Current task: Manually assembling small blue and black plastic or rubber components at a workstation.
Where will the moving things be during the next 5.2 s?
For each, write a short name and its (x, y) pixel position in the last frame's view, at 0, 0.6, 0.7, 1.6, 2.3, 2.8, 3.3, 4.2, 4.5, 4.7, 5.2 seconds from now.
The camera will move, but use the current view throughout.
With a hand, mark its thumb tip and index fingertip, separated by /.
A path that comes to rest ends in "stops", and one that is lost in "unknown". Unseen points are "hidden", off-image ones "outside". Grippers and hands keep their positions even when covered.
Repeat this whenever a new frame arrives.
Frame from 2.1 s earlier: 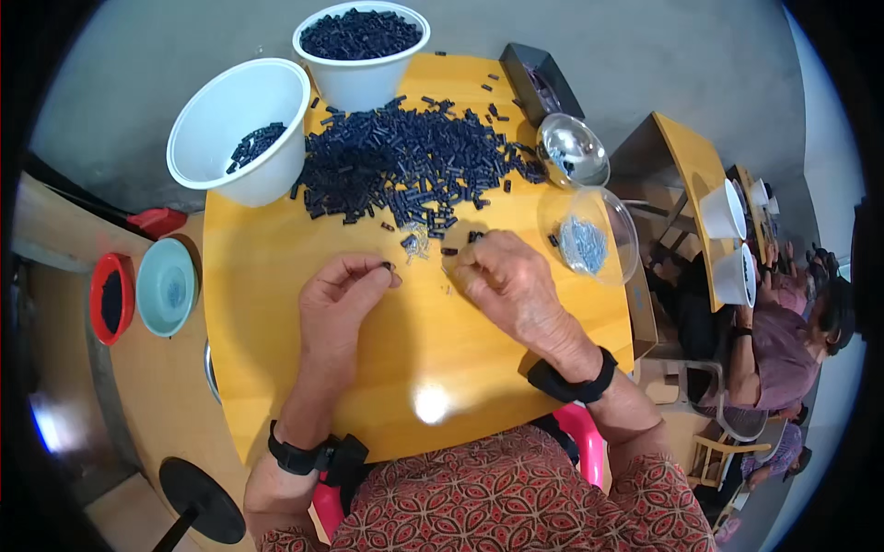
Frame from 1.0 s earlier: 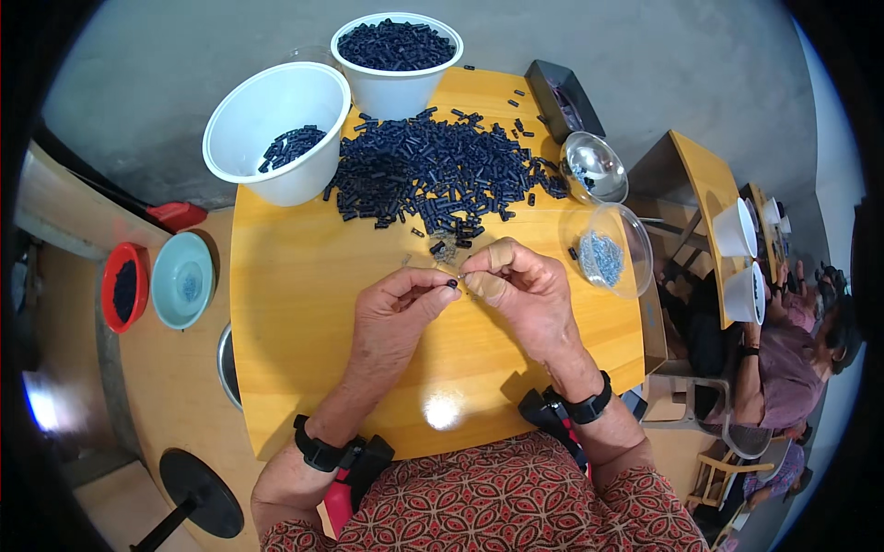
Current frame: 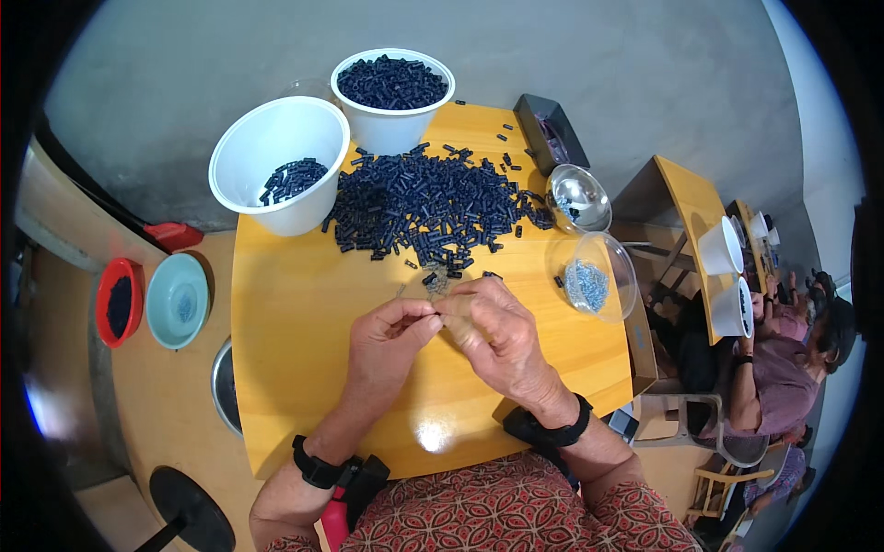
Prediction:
small dark blue plastic clip piece: (438, 316) hidden hidden hidden (386, 275) (412, 287) (420, 292) (416, 287) (420, 291) (418, 294) hidden
left hand: (434, 324)/(435, 310) (436, 325)/(437, 315) (433, 320)/(436, 310) (432, 326)/(439, 322) (385, 284)/(385, 274) (412, 297)/(411, 286) (416, 304)/(416, 290) (409, 297)/(414, 288) (412, 299)/(420, 291) (414, 301)/(421, 296) (412, 306)/(418, 301)
right hand: (454, 325)/(446, 311) (455, 331)/(451, 316) (450, 331)/(448, 313) (440, 335)/(444, 319) (416, 257)/(422, 258) (428, 272)/(423, 262) (430, 282)/(432, 268) (422, 315)/(424, 283) (426, 311)/(436, 281) (428, 310)/(446, 293) (426, 314)/(441, 304)

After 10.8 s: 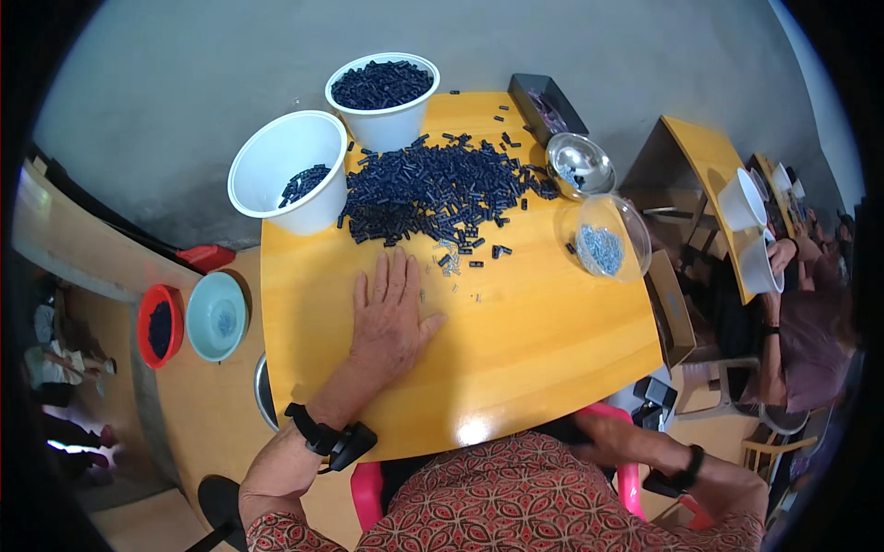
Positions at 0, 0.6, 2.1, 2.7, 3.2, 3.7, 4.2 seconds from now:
small dark blue plastic clip piece: hidden hidden hidden (503, 305) (513, 309) (511, 317) (462, 300)
left hand: (440, 312)/(411, 255) (437, 312)/(399, 262) (471, 300)/(464, 277) (490, 302)/(499, 299) (499, 308)/(509, 305) (502, 319)/(511, 315) (458, 306)/(466, 297)
right hand: (579, 443)/(575, 425) (457, 253)/(459, 247) (487, 293)/(483, 281) (513, 312)/(511, 293) (524, 317)/(521, 302) (517, 331)/(516, 308) (484, 317)/(474, 296)

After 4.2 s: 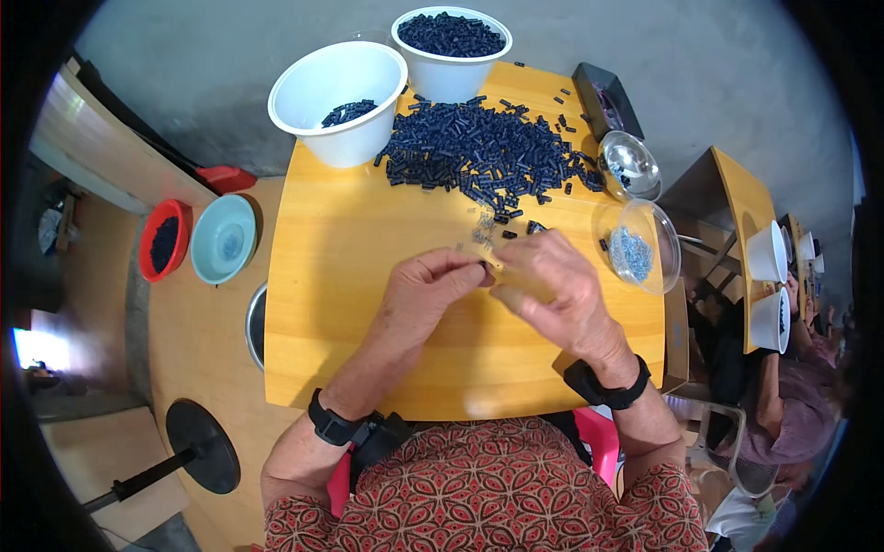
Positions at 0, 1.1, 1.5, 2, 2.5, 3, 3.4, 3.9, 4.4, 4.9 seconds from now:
small dark blue plastic clip piece: (486, 269) (434, 240) (451, 249) (478, 258) (478, 261) (478, 263) (482, 263) (478, 264) (474, 257) (468, 261)
left hand: (481, 274)/(490, 266) (431, 244)/(437, 244) (443, 255)/(447, 250) (468, 268)/(473, 255) (468, 269)/(471, 257) (471, 273)/(470, 261) (472, 274)/(474, 261) (471, 273)/(475, 263) (469, 269)/(472, 258) (462, 263)/(470, 255)
right hand: (505, 291)/(501, 267) (522, 271)/(521, 265) (513, 279)/(513, 272) (489, 266)/(487, 256) (495, 267)/(487, 257) (495, 270)/(492, 263) (499, 272)/(496, 263) (493, 272)/(492, 265) (485, 268)/(486, 257) (479, 273)/(476, 250)

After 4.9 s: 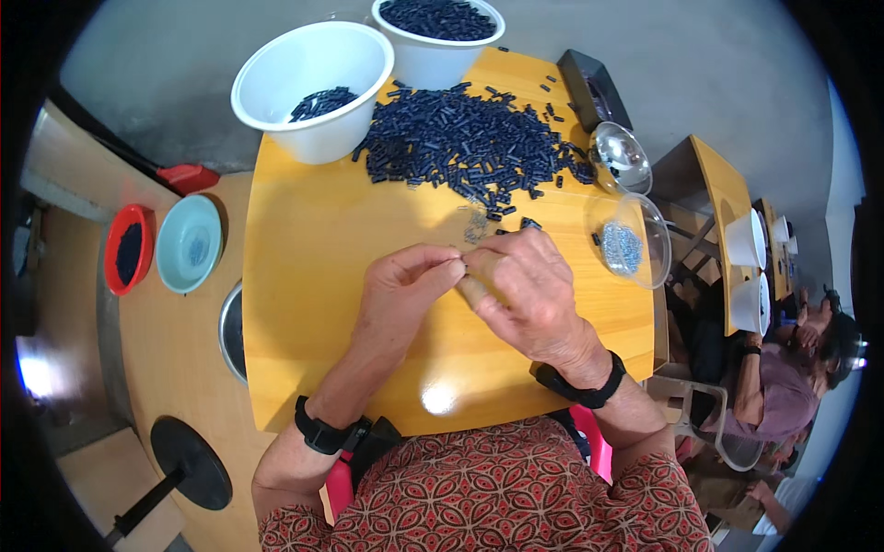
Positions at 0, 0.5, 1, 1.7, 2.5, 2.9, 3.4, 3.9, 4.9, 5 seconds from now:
small dark blue plastic clip piece: (464, 265) hidden hidden (451, 250) (455, 251) (473, 255) stops
small dark blue plastic clip piece: hidden hidden hidden hidden (502, 191) (482, 248) (480, 251) (478, 256) stops
right hand: (477, 278)/(476, 255) (475, 280)/(473, 260) (543, 172)/(543, 162) (543, 180)/(541, 176) (509, 197)/(508, 184) (493, 250)/(491, 236) (492, 251)/(493, 240) (483, 269)/(489, 263) (476, 282)/(484, 254) (479, 279)/(488, 258)

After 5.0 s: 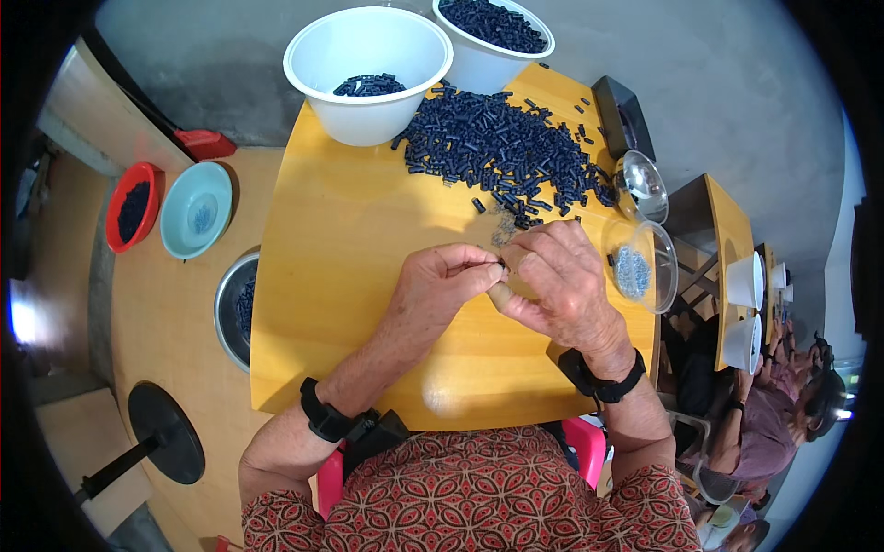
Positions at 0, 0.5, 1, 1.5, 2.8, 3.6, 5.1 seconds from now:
small dark blue plastic clip piece: (501, 264) (503, 269) (330, 253) (197, 242) hidden hidden hidden
small dark blue plastic clip piece: (503, 261) (503, 265) (331, 250) (198, 241) hidden hidden hidden
small dark blue plastic clip piece: hidden hidden hidden hidden (539, 290) (528, 296) (480, 262)
left hand: (493, 268)/(500, 268) (496, 274)/(505, 276) (486, 273)/(487, 283) (196, 252)/(195, 241) (527, 293)/(531, 281) (522, 294)/(526, 292) (475, 272)/(476, 260)
right hand: (504, 282)/(518, 262) (508, 283)/(521, 270) (495, 286)/(513, 280) (587, 227)/(596, 198) (546, 299)/(546, 278) (533, 313)/(540, 286) (515, 259)/(519, 253)

